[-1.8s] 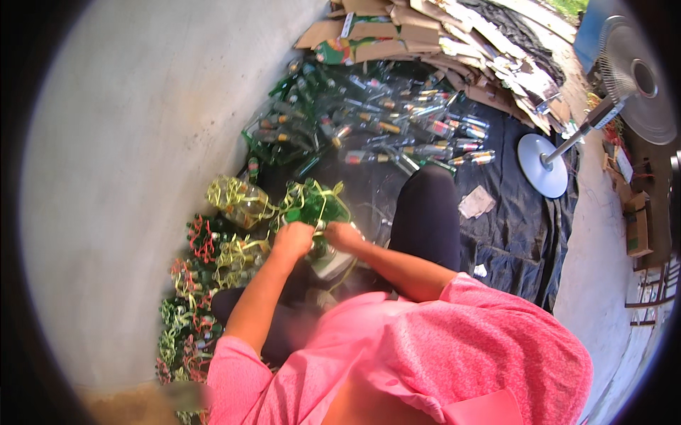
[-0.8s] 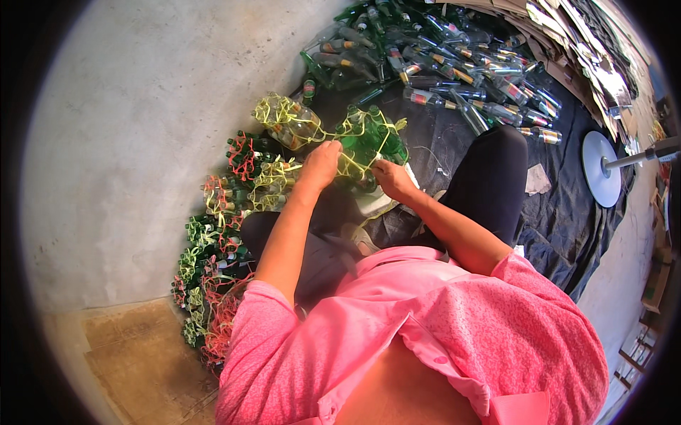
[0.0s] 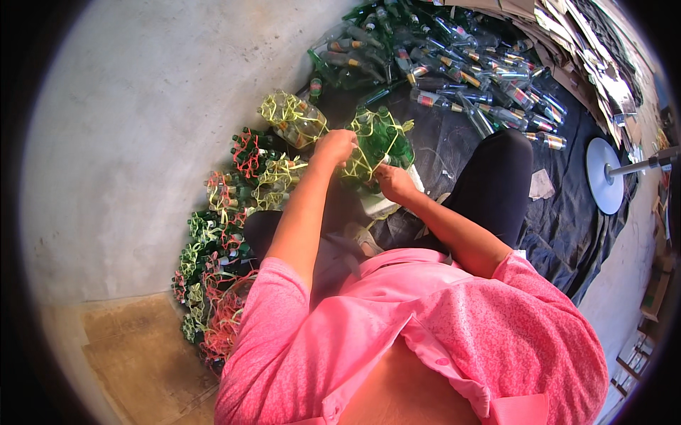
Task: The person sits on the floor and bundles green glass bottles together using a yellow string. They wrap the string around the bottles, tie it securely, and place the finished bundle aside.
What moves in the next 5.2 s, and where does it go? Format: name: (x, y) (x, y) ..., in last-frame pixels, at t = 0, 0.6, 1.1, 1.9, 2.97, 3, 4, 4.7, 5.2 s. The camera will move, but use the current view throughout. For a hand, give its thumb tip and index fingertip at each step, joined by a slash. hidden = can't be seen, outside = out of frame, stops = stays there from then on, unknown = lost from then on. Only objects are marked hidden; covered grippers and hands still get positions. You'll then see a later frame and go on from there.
bundle of green glass bottles tied with yellow string: (379, 143) (376, 143) (368, 144) (369, 148) (365, 147) (365, 148) (366, 146) (369, 143) (377, 139)
left hand: (355, 147)/(353, 149) (358, 172)/(354, 159) (376, 172)/(332, 156) (364, 174)/(335, 150) (366, 160)/(365, 159) (366, 159)/(365, 158) (372, 162)/(371, 160) (383, 156)/(384, 157) (372, 157)/(374, 156)
right hand: (377, 174)/(373, 174) (383, 172)/(384, 172) (385, 170)/(386, 170) (383, 174)/(385, 176) (380, 147)/(384, 147) (380, 147)/(385, 147) (389, 157)/(386, 155) (389, 156)/(394, 158) (392, 155)/(397, 157)

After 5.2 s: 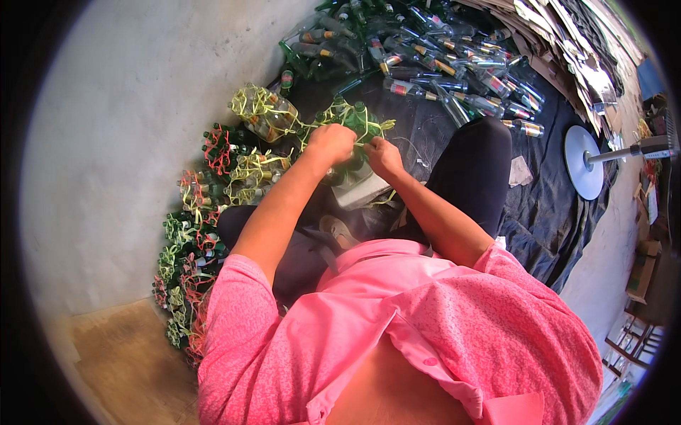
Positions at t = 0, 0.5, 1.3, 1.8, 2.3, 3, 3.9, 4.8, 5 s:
bundle of green glass bottles tied with yellow string: (349, 130) (351, 132) (347, 136) (348, 135) (341, 136) (341, 140) stops
left hand: (344, 148)/(346, 147) (326, 150)/(323, 146) (315, 142)/(312, 143) (315, 144)/(308, 142) (337, 166)/(301, 157) (314, 153)/(292, 136) (346, 158)/(345, 155) (345, 154)/(348, 150) (344, 157)/(349, 150)
right hand: (365, 146)/(371, 148) (357, 150)/(362, 151) (354, 148)/(356, 148) (358, 153)/(355, 152) (363, 152)/(364, 155) (350, 168)/(354, 171) (359, 147)/(364, 148) (370, 152)/(374, 151) (372, 155)/(373, 157)

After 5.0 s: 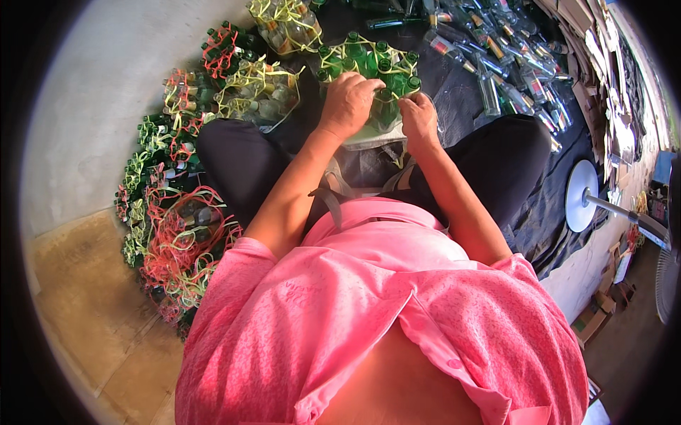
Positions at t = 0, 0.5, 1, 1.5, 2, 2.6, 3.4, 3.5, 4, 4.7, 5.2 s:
left hand: (372, 92)/(380, 87) (372, 97)/(382, 87) (376, 98)/(381, 87) (391, 99)/(389, 95) (390, 96)/(386, 93) (373, 74)/(372, 69) (377, 51)/(381, 49) (377, 49)/(380, 50) (382, 55)/(384, 52) (396, 99)/(394, 92) (397, 97)/(396, 92)
right hand: (400, 101)/(399, 103) (397, 101)/(393, 100) (394, 104)/(394, 108) (397, 100)/(401, 106) (401, 94)/(405, 101) (396, 96)/(398, 101) (392, 97)/(392, 102) (392, 96)/(393, 101) (403, 96)/(398, 95) (408, 97)/(402, 99) (408, 77)/(411, 78)

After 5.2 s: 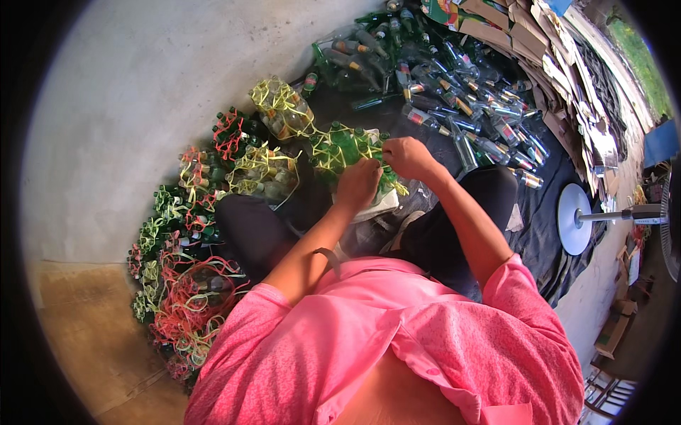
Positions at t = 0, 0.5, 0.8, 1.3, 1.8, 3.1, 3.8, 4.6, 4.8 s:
left hand: (379, 173)/(378, 168) (380, 159)/(375, 162) (380, 158)/(376, 161) (380, 158)/(376, 162) (381, 159)/(378, 160) (380, 164)/(379, 162) stops
right hand: (385, 154)/(389, 154) (398, 149)/(399, 149) (392, 149)/(391, 148) (390, 155)/(386, 155) (392, 155)/(388, 156) (393, 146)/(397, 146) (387, 171)/(391, 178) (389, 173)/(384, 172) (383, 175)/(379, 174)

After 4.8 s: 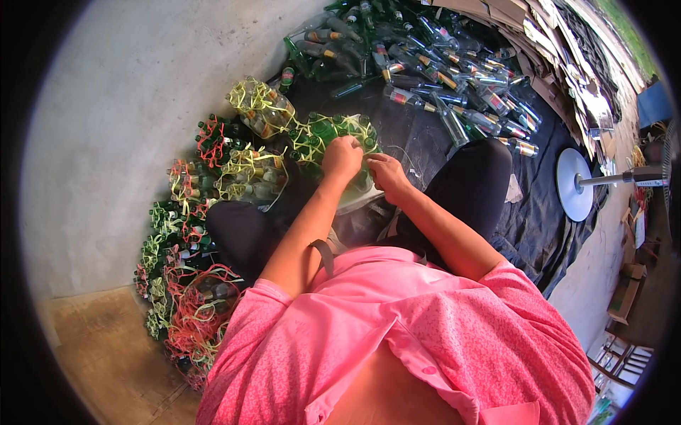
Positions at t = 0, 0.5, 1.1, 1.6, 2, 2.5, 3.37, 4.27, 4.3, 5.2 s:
bundle of green glass bottles tied with yellow string: (334, 145) (334, 145) (335, 145) (334, 146) (334, 144) (335, 147) (347, 147) (362, 143) (362, 142) (305, 143)
left hand: (358, 149)/(356, 148) (360, 158)/(359, 155) (363, 159)/(361, 153) (348, 171)/(348, 156) (342, 169)/(342, 156) (313, 169)/(310, 155) (318, 156)/(310, 150) (345, 134)/(341, 132) (346, 132)/(341, 129) (304, 126)/(305, 122)
right hand: (368, 161)/(363, 161) (366, 156)/(366, 157) (375, 150)/(379, 154) (361, 163)/(359, 162) (359, 158)/(357, 153) (364, 156)/(358, 145) (384, 138)/(381, 130) (400, 150)/(402, 149) (401, 148)/(403, 148) (338, 177)/(337, 165)

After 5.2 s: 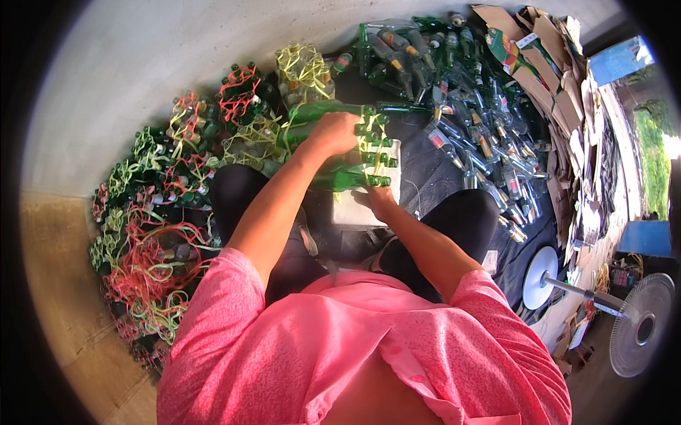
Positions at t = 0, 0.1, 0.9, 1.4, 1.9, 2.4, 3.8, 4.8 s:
bundle of green glass bottles tied with yellow string: (340, 147) (336, 147) (379, 136) (350, 123) (348, 126) (340, 131) (343, 132) (329, 123)
flat white rectangular block: (365, 186) (365, 186) (365, 186) (365, 186) (365, 186) (365, 186) (365, 186) (402, 182)
left hand: (354, 134)/(356, 129) (349, 131)/(349, 125) (365, 130)/(360, 115) (336, 127)/(329, 122) (330, 167)/(326, 171) (323, 145)/(320, 133) (340, 148)/(342, 133) (369, 154)/(371, 145)
right hand: (354, 192)/(356, 179) (359, 180)/(359, 178) (402, 162)/(403, 157) (381, 125)/(381, 119) (396, 138)/(392, 132) (400, 220)/(395, 221) (405, 269)/(408, 262) (375, 226)/(379, 221)

